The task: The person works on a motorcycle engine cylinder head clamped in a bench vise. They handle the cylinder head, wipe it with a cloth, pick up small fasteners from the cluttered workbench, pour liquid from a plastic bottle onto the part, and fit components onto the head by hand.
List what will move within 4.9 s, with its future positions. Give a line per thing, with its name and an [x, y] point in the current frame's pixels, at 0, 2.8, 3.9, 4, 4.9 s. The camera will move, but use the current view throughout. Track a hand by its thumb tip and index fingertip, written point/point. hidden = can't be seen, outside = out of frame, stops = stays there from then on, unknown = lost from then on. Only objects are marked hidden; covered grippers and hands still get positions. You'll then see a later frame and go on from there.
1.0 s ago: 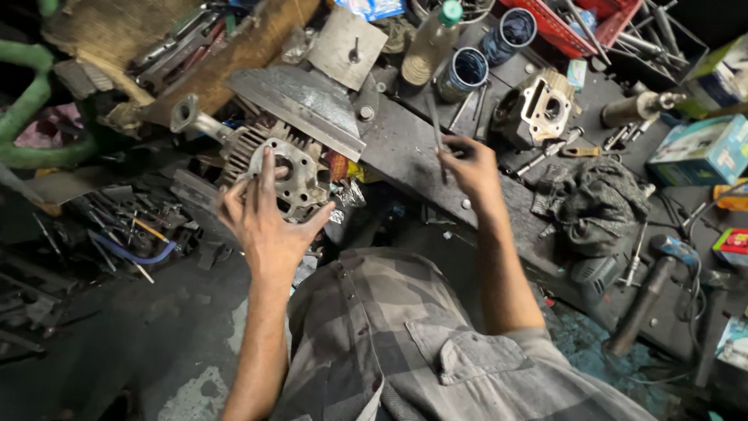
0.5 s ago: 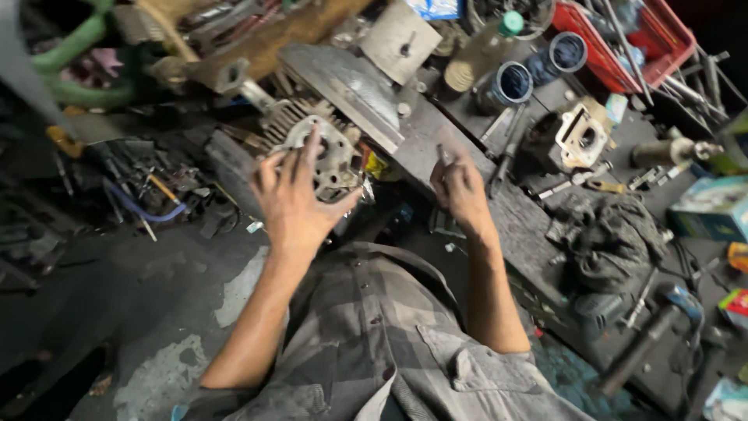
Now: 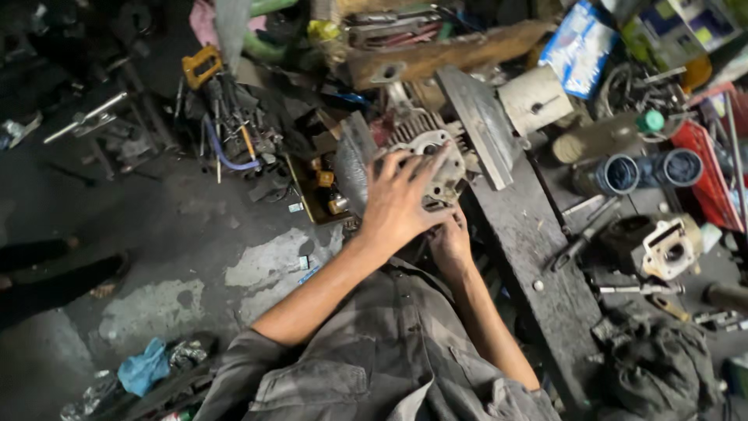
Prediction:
left hand: [451, 218]/[444, 143] [461, 163]/[461, 134] [448, 216]/[431, 146] [448, 219]/[431, 146] [447, 215]/[434, 154]
right hand: [437, 204]/[434, 191] [431, 177]/[434, 175] [443, 196]/[444, 175] [443, 198]/[443, 176] [439, 197]/[437, 184]

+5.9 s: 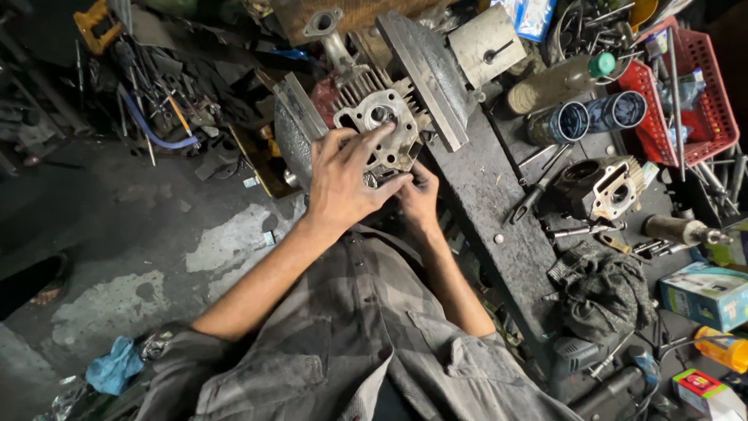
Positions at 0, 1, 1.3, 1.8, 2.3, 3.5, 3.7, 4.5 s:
plastic bottle with green cap: [556, 84] [579, 83] [599, 104] [530, 109] [487, 116] [502, 137] [577, 146] [510, 99]
left hand: [405, 182]/[390, 120] [404, 167]/[404, 140] [409, 171]/[407, 154] [404, 177]/[406, 161] [393, 181]/[396, 169] [382, 201]/[389, 195] [384, 203]/[390, 197] [396, 177]/[393, 169]
right hand: [396, 167]/[392, 155] [554, 64]/[618, 53] [550, 120]/[652, 85] [468, 118]/[453, 120] [460, 132]/[444, 128] [495, 156]/[501, 136] [541, 157]/[584, 136] [479, 104]/[467, 94]

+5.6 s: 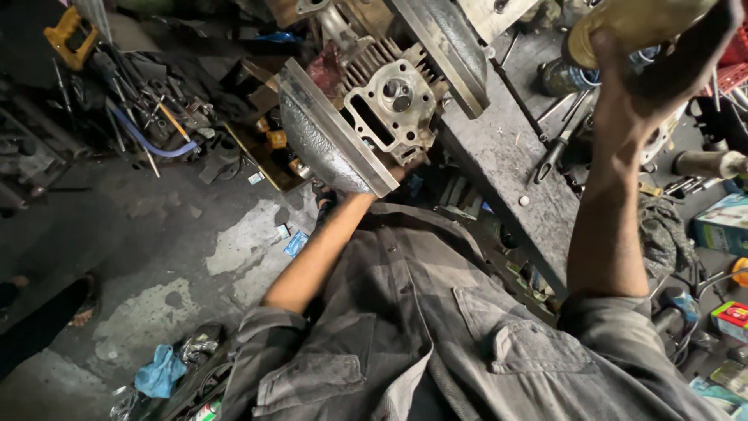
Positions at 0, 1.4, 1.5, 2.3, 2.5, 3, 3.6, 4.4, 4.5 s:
plastic bottle with green cap: [637, 23] [670, 11] [649, 17] [584, 23] stops
left hand: [416, 151]/[413, 127] [415, 154]/[409, 126] [415, 154]/[409, 126] [412, 157]/[405, 146] [409, 157]/[401, 138] [408, 151]/[401, 142] [418, 152]/[407, 137] [415, 132]/[416, 119] [416, 132]/[416, 117]
right hand: [596, 50]/outside [631, 46]/outside [621, 42]/outside [443, 126]/[439, 85] [423, 138]/[413, 106] [416, 157]/[406, 97] [496, 141]/[490, 142] [429, 115]/[398, 115] [422, 122]/[394, 123]

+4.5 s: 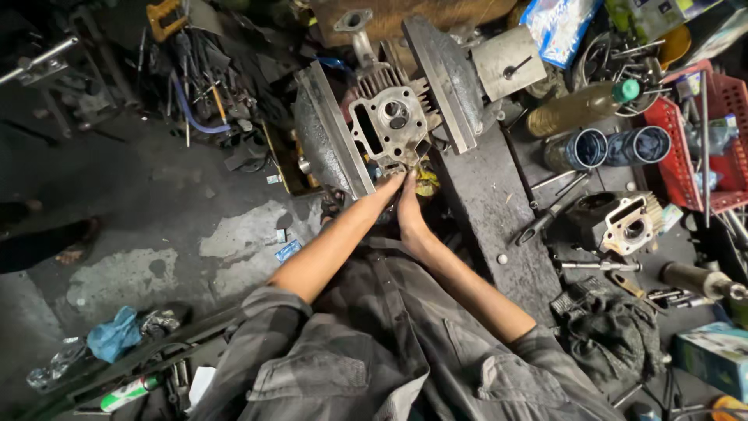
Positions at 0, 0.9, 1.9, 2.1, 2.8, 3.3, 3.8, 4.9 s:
steel engine valve: [393, 109] [393, 107] [399, 119] [398, 121] [403, 131] [403, 134] stops
left hand: [411, 162]/[418, 153] [398, 168]/[411, 172] [406, 170]/[421, 168] [411, 186]/[412, 184] [410, 188]/[415, 182] [412, 202]/[416, 204] [416, 210]/[413, 201] [409, 201]/[414, 197]
right hand: [416, 153]/[395, 151] [406, 147]/[384, 150] [410, 163]/[385, 167] [406, 147]/[381, 150] [405, 176]/[390, 177] [403, 178]/[390, 174] [407, 169]/[392, 165] [400, 167]/[388, 164]

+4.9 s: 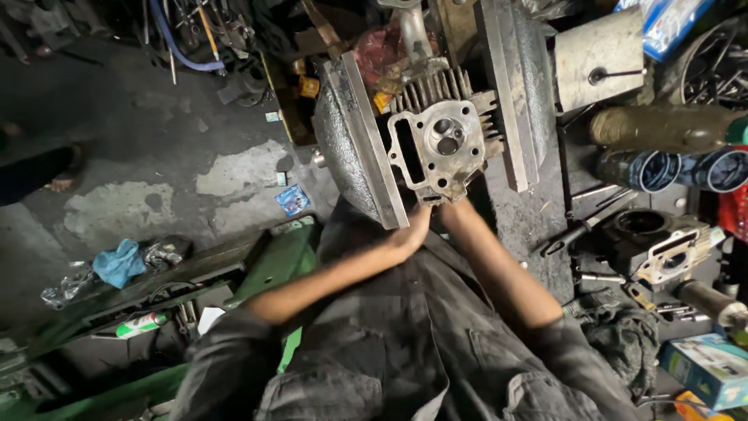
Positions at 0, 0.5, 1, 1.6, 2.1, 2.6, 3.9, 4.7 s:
steel engine valve: [443, 127] [440, 125] [435, 124] [438, 123] [440, 123] [434, 113] stops
left hand: [431, 188]/[435, 179] [429, 189]/[431, 176] [434, 174]/[429, 170] [437, 181]/[438, 170] [428, 181]/[431, 176] [427, 159]/[428, 160] [361, 186]/[368, 179] [327, 187]/[339, 183]
right hand: [429, 156]/[414, 147] [434, 161]/[418, 151] [421, 172]/[419, 160] [429, 155]/[410, 149] [435, 158]/[416, 154] [446, 156]/[423, 148] [436, 171]/[437, 167] [428, 218]/[440, 203]

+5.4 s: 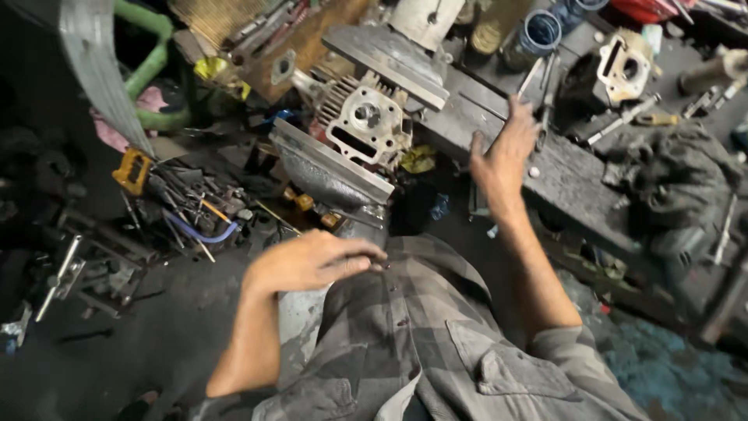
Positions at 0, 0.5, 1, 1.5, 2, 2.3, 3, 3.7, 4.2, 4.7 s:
grey wiping cloth: [676, 187] [676, 187] [676, 187] [676, 187] [673, 170] outside [599, 243] [512, 208] [502, 212] [499, 215]
steel engine valve: [362, 112] hidden hidden hidden hidden hidden [432, 245] [494, 205] [486, 210] hidden
left hand: [362, 267]/[376, 259] [360, 137]/[362, 107] [351, 134]/[352, 111] [341, 119]/[341, 92] [283, 101]/[277, 76] [273, 128]/[268, 102] [422, 257]/[441, 232] [470, 217]/[469, 203] [475, 213]/[473, 204] [475, 214]/[472, 212]
right hand: [478, 132]/[513, 101] [421, 144]/[409, 135] [416, 143]/[402, 131] [442, 149]/[447, 129] [703, 135]/[705, 145] outside [582, 242]/[628, 193] [473, 208]/[492, 155] [464, 207]/[466, 168] [488, 192]/[488, 164]

